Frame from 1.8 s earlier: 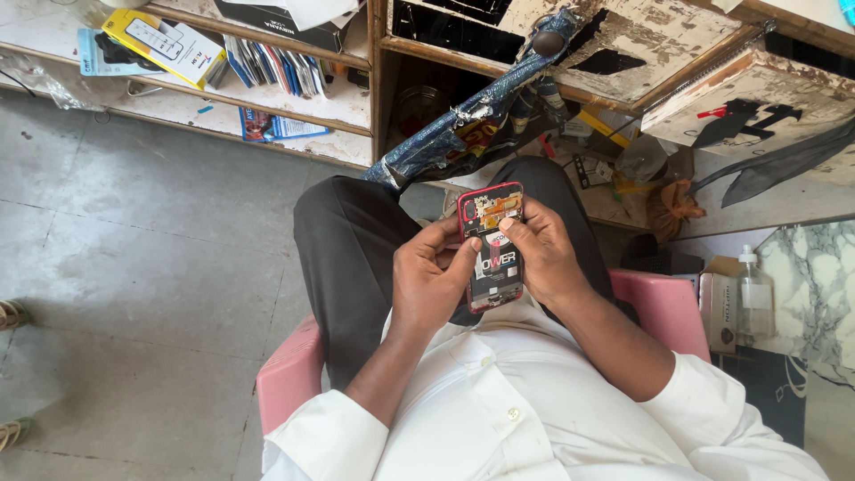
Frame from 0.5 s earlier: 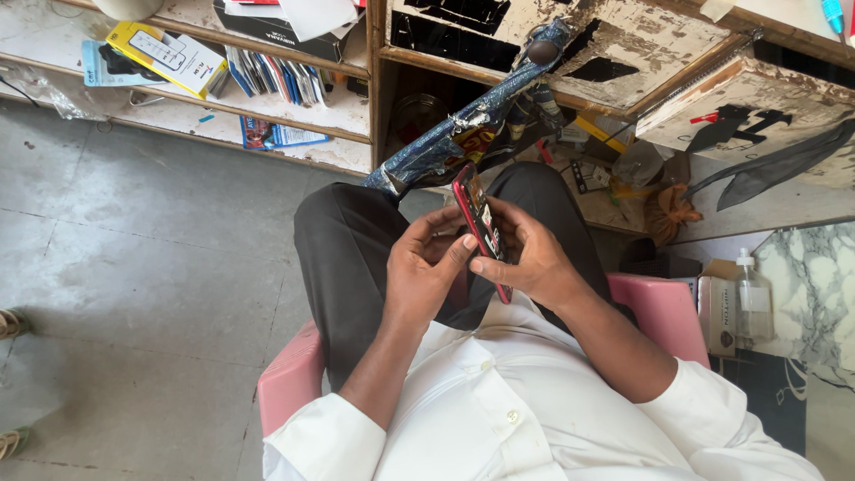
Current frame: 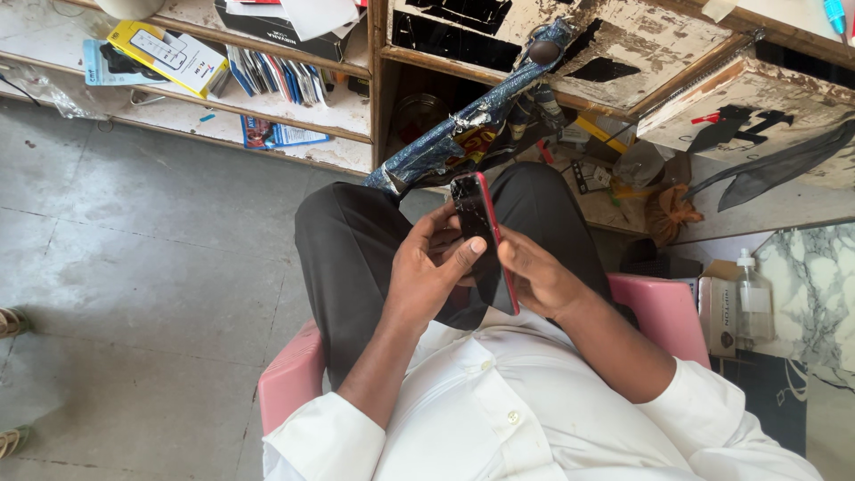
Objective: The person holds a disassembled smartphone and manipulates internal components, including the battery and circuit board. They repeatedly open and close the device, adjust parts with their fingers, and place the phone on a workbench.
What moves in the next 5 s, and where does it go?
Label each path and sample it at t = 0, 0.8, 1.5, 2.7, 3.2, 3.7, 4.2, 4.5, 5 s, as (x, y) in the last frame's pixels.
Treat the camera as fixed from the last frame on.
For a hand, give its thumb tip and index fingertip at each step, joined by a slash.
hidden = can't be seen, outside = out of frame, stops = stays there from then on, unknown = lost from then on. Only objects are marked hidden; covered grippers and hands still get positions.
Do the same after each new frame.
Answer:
red smartphone body with exposed battery: (489, 242) (545, 204) (509, 217) (496, 214) (496, 213) (500, 211) (510, 222) (531, 216) (543, 214)
cracked phone display panel with metal back: (477, 234) (541, 204) hidden hidden hidden hidden hidden (526, 216) (540, 214)
left hand: (481, 241)/(455, 207) (483, 241)/(451, 206) (476, 246)/(452, 210) (480, 249)/(437, 195) (483, 248)/(440, 195) (480, 252)/(442, 198) stops
right hand: (507, 245)/(461, 223) (568, 199)/(515, 173) (499, 232)/(510, 182) (483, 246)/(511, 190) (484, 245)/(510, 190) (489, 238)/(504, 190) (506, 232)/(500, 191) (545, 223)/(505, 189) (570, 217)/(513, 186)

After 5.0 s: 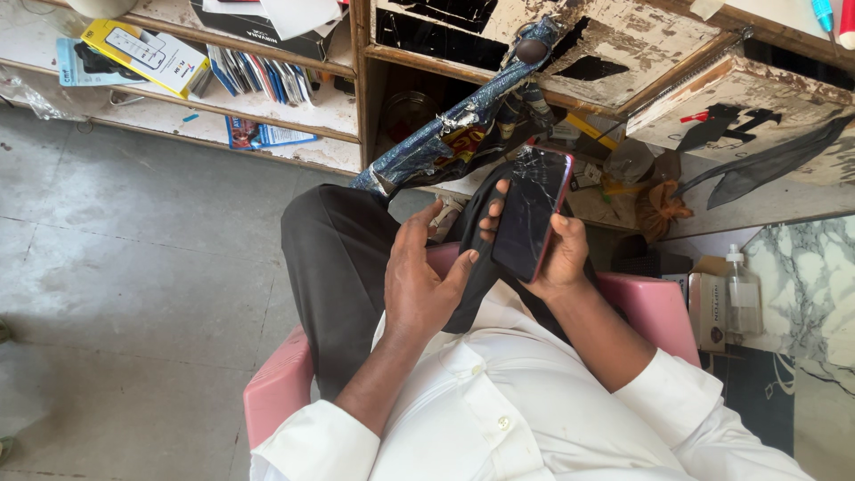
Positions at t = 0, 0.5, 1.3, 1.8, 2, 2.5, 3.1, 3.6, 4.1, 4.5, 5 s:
red smartphone body with exposed battery: (533, 214) (545, 216) (544, 226) (541, 227) (539, 227) (523, 226) (504, 223) (523, 226) (493, 247) (477, 258) (456, 262)
cracked phone display panel with metal back: (530, 214) (545, 216) (544, 226) (541, 227) (539, 227) (520, 226) (500, 223) (521, 226) (485, 245) hidden hidden
left hand: (475, 256)/(437, 202) (468, 251)/(436, 201) (469, 251)/(438, 202) (468, 252)/(449, 213) (468, 253)/(449, 215) (470, 253)/(449, 214) (472, 252)/(449, 213) (474, 240)/(451, 212) (491, 265)/(460, 213) (485, 282)/(478, 221) (453, 288)/(461, 237)
right hand: (560, 217)/(502, 186) (595, 202)/(498, 181) (597, 207)/(489, 198) (592, 202)/(486, 201) (589, 204)/(485, 203) (552, 225)/(482, 192) (501, 243)/(488, 189) (557, 225)/(485, 197) (505, 274)/(484, 186) (480, 298)/(490, 191) (487, 246)/(487, 237)

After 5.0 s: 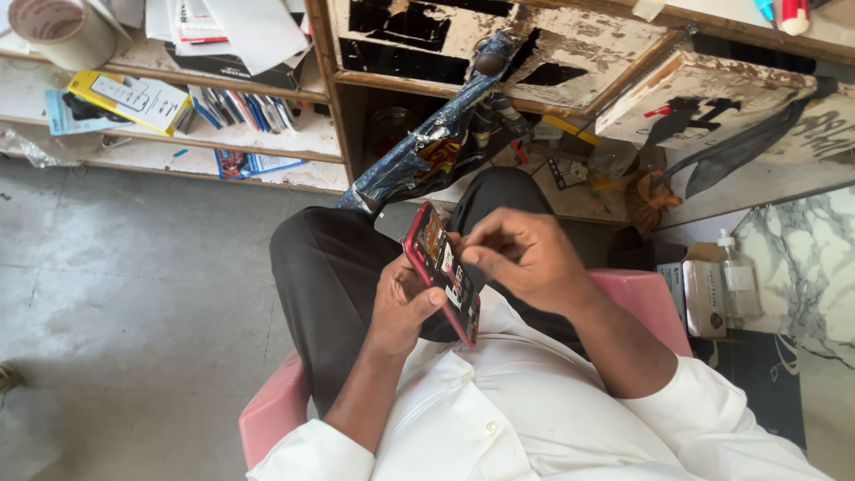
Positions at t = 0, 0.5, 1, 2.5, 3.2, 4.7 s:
red smartphone body with exposed battery: (444, 273) (455, 277) (456, 278) (449, 270) (449, 271) (401, 253)
left hand: (441, 298)/(447, 247) (462, 320)/(463, 267) (471, 323)/(465, 252) (461, 313)/(460, 241) (457, 313)/(458, 245) (379, 278)/(404, 208)
right hand: (472, 254)/(472, 246) (463, 263)/(462, 257) (466, 267)/(464, 257) (462, 294)/(461, 283) (465, 298)/(467, 288) (472, 291)/(460, 250)

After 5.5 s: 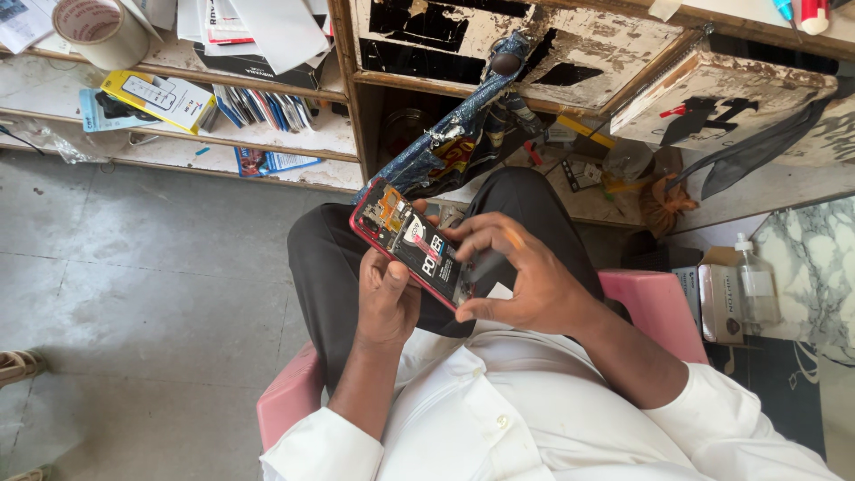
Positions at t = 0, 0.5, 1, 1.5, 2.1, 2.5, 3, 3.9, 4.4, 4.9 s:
red smartphone body with exposed battery: (415, 247) (425, 242) (425, 243) (422, 242) (422, 240) (425, 237) (465, 198) (511, 152) (501, 159) (499, 161)
left hand: (394, 269)/(416, 212) (416, 276)/(422, 222) (422, 277)/(417, 214) (419, 275)/(415, 211) (420, 268)/(421, 218) (417, 265)/(417, 215) (431, 268)/(436, 214) (387, 256)/(453, 221) stops
right hand: (460, 320)/(463, 257) (448, 317)/(454, 219) (451, 314)/(454, 219) (452, 314)/(459, 216) (453, 314)/(462, 212) (456, 307)/(470, 212) (476, 287)/(513, 179) (507, 231)/(552, 148) (503, 237)/(541, 153) (501, 238)/(538, 155)

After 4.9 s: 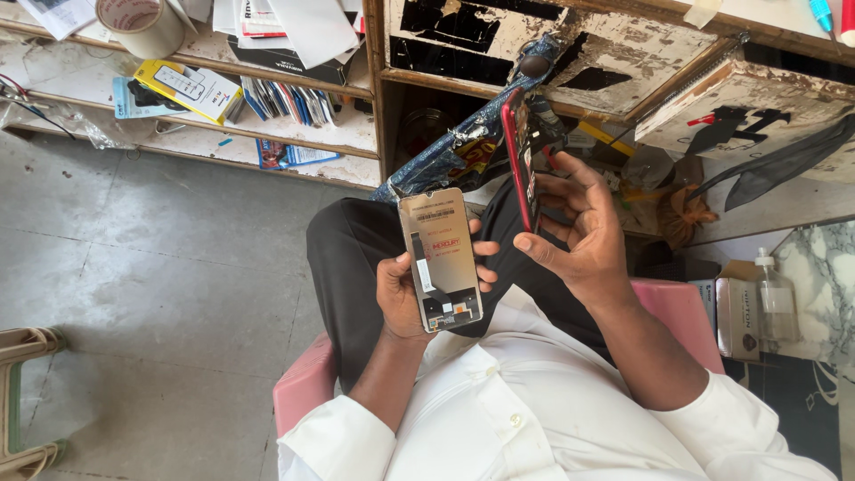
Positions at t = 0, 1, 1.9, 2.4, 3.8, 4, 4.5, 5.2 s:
red smartphone body with exposed battery: (521, 163) (513, 167) (509, 169) (508, 169) (502, 176) stops
right hand: (520, 240)/(560, 158) (515, 245)/(552, 164) (513, 248)/(550, 166) (513, 248)/(548, 166) (509, 251)/(542, 171) stops

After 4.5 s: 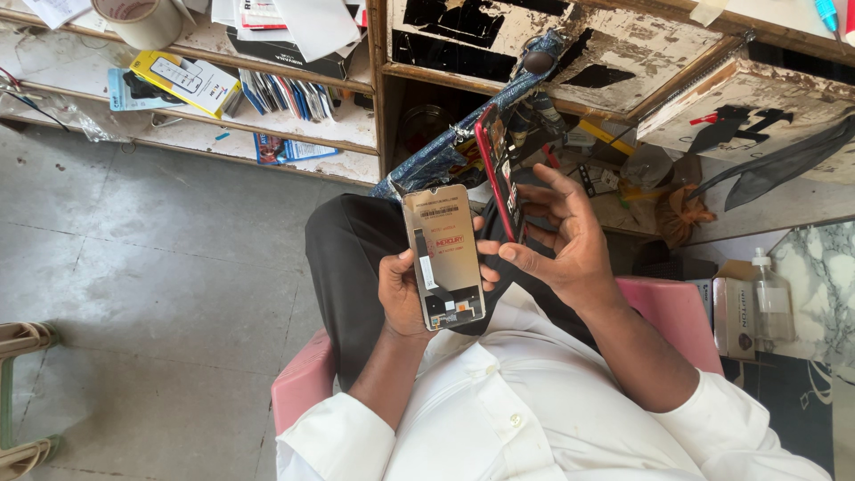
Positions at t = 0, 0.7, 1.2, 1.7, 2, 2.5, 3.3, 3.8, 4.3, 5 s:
red smartphone body with exposed battery: (500, 175) (499, 177) (497, 175) (494, 178) (489, 180) (482, 189) (451, 225) (436, 244) (447, 248) (448, 250)
cracked phone display panel with metal back: (444, 258) (443, 258) (445, 258) (445, 255) (442, 253) (440, 250) (415, 248) (387, 244) (395, 251) (397, 250)
left hand: (409, 250)/(474, 220) (408, 250)/(474, 220) (410, 251)/(475, 221) (412, 248)/(473, 217) (408, 239)/(468, 214) (448, 243)/(458, 210) (440, 253)/(439, 208) (397, 242)/(428, 206) (408, 246)/(438, 213) (409, 247)/(439, 213)
right hand: (509, 251)/(540, 172) (508, 251)/(539, 171) (507, 252)/(538, 169) (504, 255)/(534, 174) (501, 258)/(530, 176) (495, 264)/(521, 181) (475, 294)/(490, 200) (490, 266)/(475, 223) (485, 264)/(473, 255) (488, 261)/(474, 256)

